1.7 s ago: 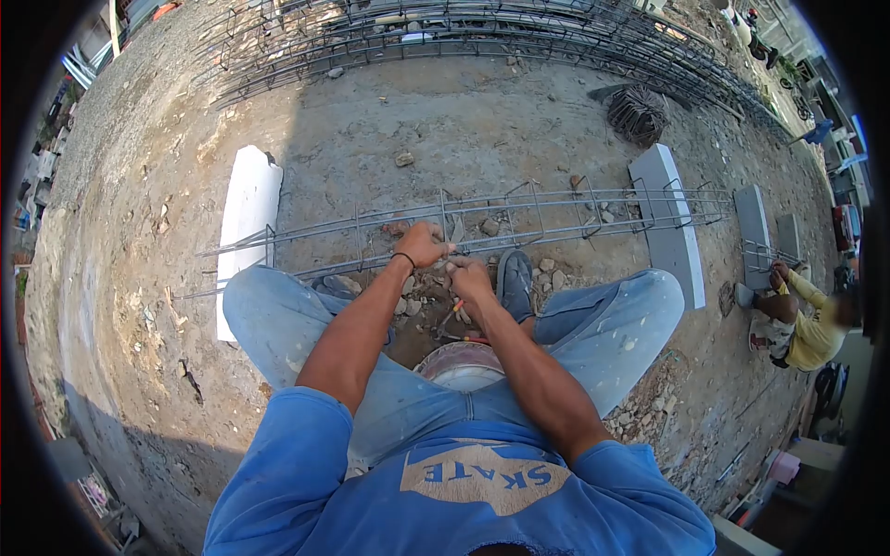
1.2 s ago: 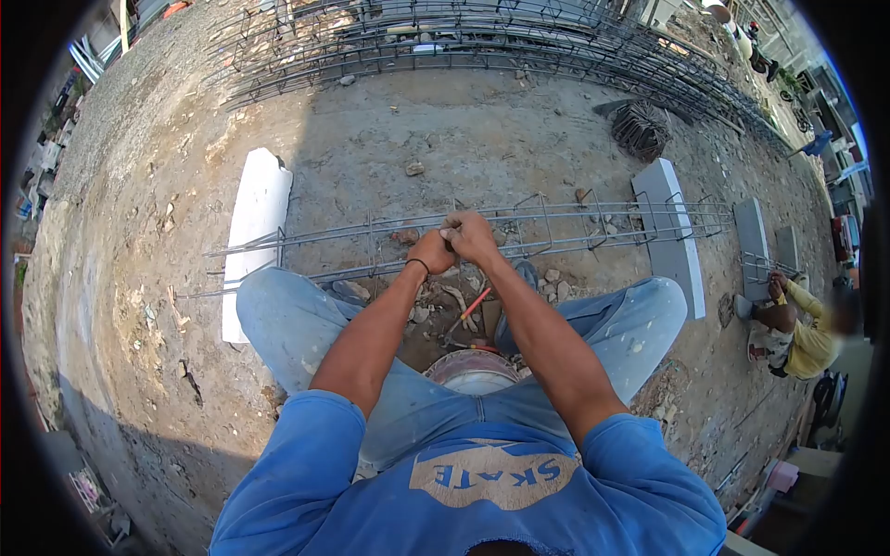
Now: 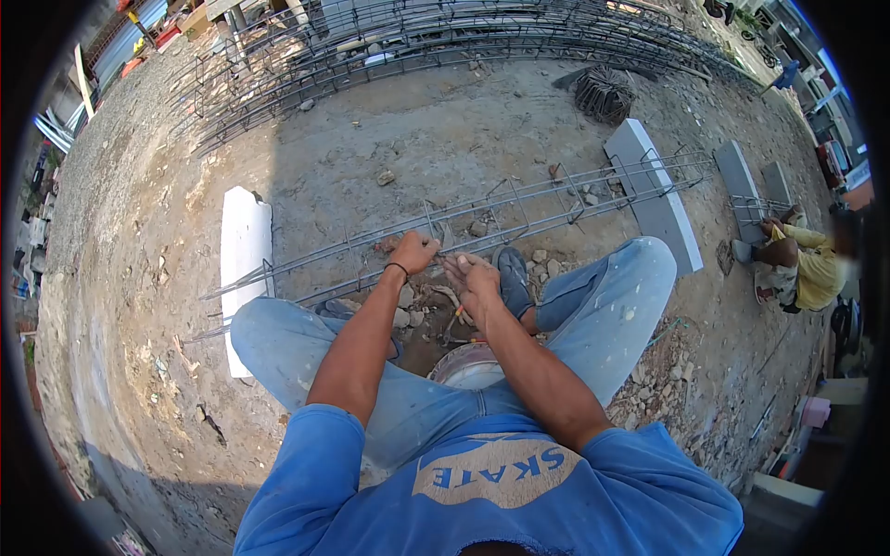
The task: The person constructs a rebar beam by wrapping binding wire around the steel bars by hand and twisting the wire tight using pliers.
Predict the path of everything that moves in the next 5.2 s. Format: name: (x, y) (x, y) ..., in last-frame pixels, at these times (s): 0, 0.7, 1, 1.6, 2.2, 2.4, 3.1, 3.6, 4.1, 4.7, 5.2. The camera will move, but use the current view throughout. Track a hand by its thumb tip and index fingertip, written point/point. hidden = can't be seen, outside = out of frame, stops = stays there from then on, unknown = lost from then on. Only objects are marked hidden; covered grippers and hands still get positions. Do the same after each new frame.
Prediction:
right hand: (459, 256)/(453, 253) (456, 255)/(457, 254) (448, 254)/(448, 248) (442, 262)/(438, 259) (466, 253)/(465, 245) (449, 221)/(444, 217) (450, 252)/(445, 254) (443, 242)/(440, 241) (436, 269)/(437, 255) (444, 259)/(438, 257) (443, 267)/(449, 260)

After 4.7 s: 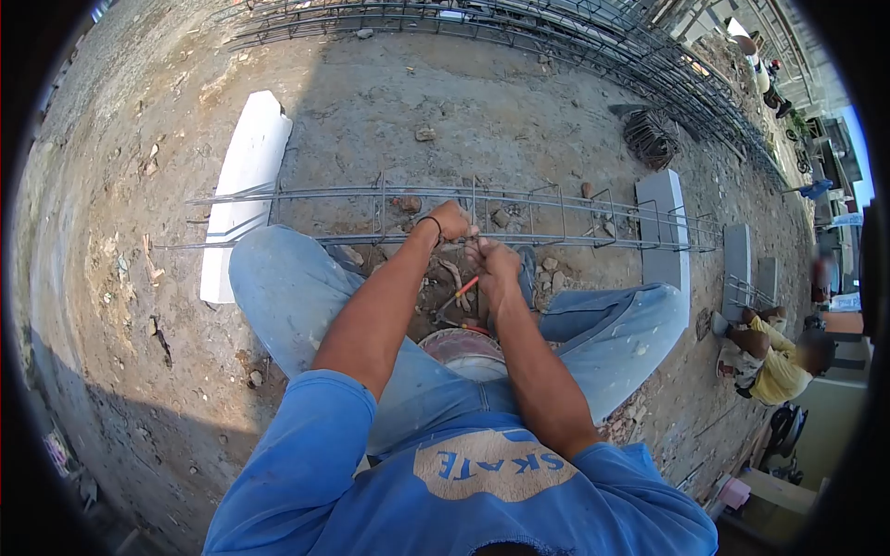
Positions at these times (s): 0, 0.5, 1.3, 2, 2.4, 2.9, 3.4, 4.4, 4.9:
red-handled pliers: (458, 300) (458, 300) (458, 300) (477, 289) (476, 290) (497, 312) (490, 299) (486, 291) (479, 289)
right hand: (480, 242)/(474, 238) (481, 251)/(490, 245) (480, 239)/(473, 241) (451, 303)/(452, 295) (465, 300)/(456, 283) (506, 314)/(486, 299) (482, 299)/(474, 293) (478, 295)/(477, 300) (473, 284)/(470, 289)

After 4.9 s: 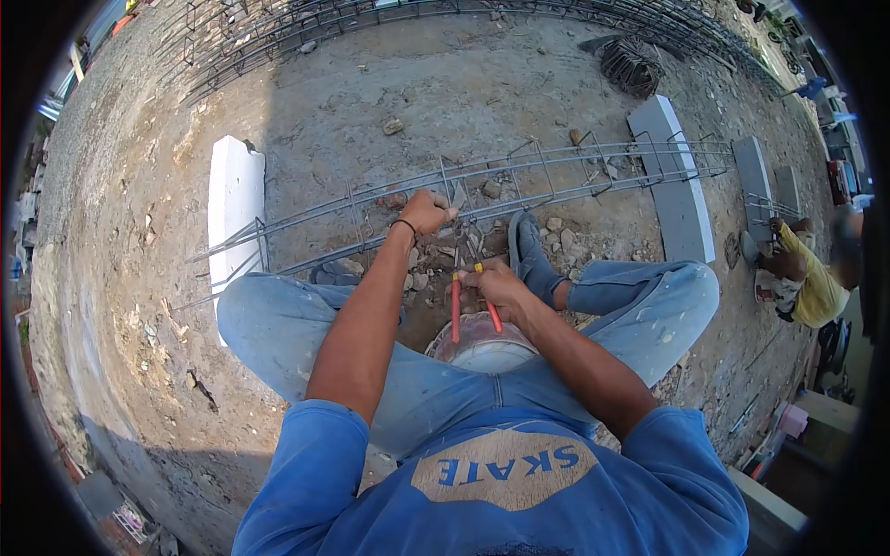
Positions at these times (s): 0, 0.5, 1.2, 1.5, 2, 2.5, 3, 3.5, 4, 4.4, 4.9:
red-handled pliers: (469, 277) (475, 279) (484, 267) (475, 274) (477, 273) (473, 272) (473, 270) (472, 267) (472, 275) (481, 263) (469, 278)
right hand: (460, 274)/(458, 280) (458, 277)/(470, 284) (481, 283)/(496, 275) (485, 262)/(467, 284) (468, 293)/(478, 298) (487, 268)/(475, 290) (481, 297)/(493, 289) (485, 284)/(496, 279) (470, 307)/(477, 309) (493, 275)/(511, 271) (473, 288)/(468, 303)

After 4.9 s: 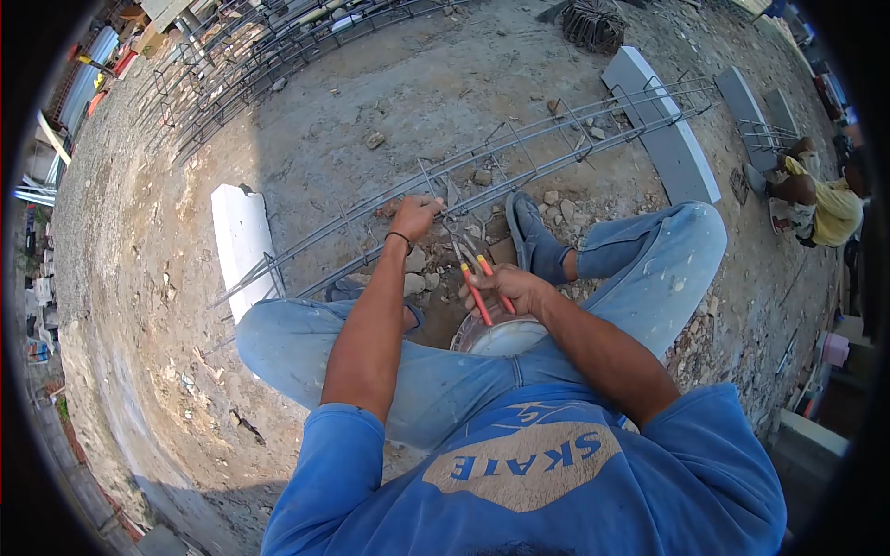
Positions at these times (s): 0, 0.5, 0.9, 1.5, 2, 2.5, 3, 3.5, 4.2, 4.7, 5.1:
long rebar cage with stirrups: (446, 185) (446, 187) (445, 187) (440, 189) (451, 188) (474, 177) stops
red-handled pliers: (473, 267) (477, 273) (470, 287) (458, 272) (473, 273) (487, 275) stops
thin binding wire: hidden hidden hidden hidden hidden hidden hidden hidden (639, 64) (636, 57) (619, 52)
left hand: (442, 199)/(439, 209) (430, 182)/(436, 210) (435, 184)/(441, 207) (425, 194)/(418, 205) (426, 201)/(421, 213) (403, 210)/(368, 174) (417, 159)/(404, 99) (420, 124)/(407, 122) (462, 123)/(441, 129) (465, 113)/(441, 118) unknown
right hand: (470, 274)/(469, 290) (476, 283)/(481, 289) (473, 296)/(483, 301) (483, 274)/(481, 263) (494, 275)/(491, 266) (490, 293)/(487, 285) (793, 179)/(774, 158) (659, 47)/(656, 49) (643, 58)/(642, 57) (642, 49)/(646, 53) unknown

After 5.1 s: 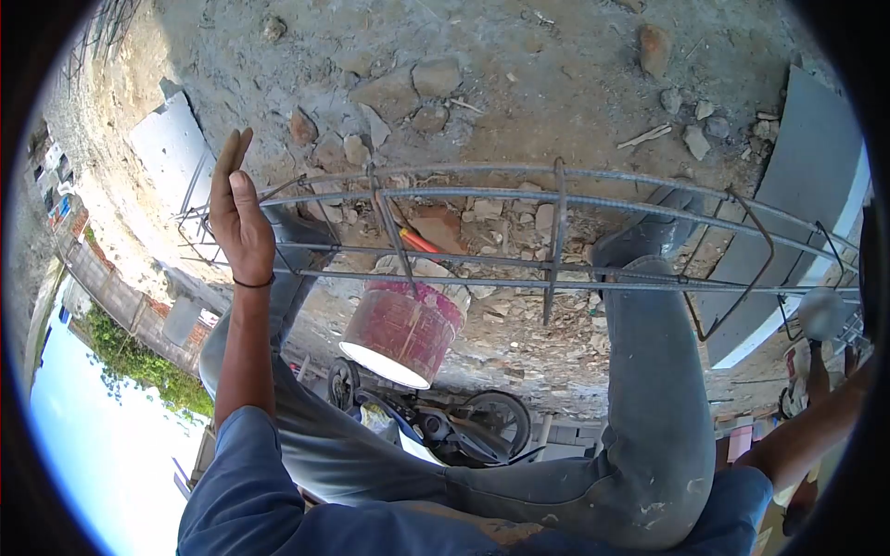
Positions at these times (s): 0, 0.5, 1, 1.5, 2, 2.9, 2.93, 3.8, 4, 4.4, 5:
long rebar cage with stirrups: (535, 229) (535, 229) (535, 229) (535, 229) (535, 229) (336, 222) (336, 226) (344, 204) (328, 209) (307, 234) (309, 229)
thin binding wire: hidden (733, 390) (153, 467) outside (304, 521) outside outside outside outside outside (228, 394)

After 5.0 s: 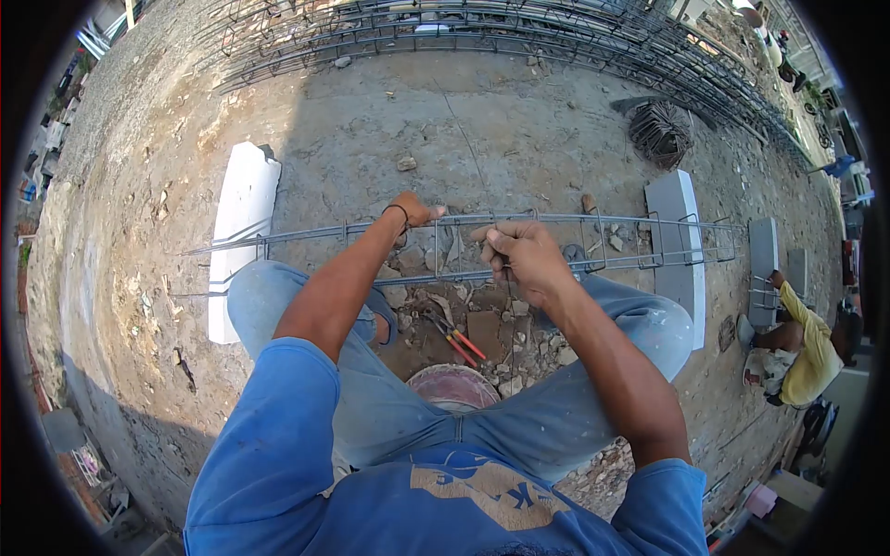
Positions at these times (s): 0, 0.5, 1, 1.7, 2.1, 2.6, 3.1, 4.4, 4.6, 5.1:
thin binding wire: (491, 218) (465, 261) (466, 259) (511, 207) (489, 213) (495, 215) (493, 215) (504, 212) (499, 212) (496, 212)
left hand: (446, 214)/(414, 219) (445, 214)/(420, 220) (447, 214)/(421, 227) (445, 214)/(417, 223) (443, 211)/(418, 219) (428, 201)/(431, 211) (442, 211)/(441, 216) (435, 202)/(434, 209) stops
right hand: (489, 233)/(475, 239) (478, 266)/(468, 273) (468, 265)/(460, 272) (493, 216)/(488, 218) (491, 209)/(489, 208) (490, 206)/(484, 207) (494, 209)/(484, 208) (493, 209)/(491, 210) stops

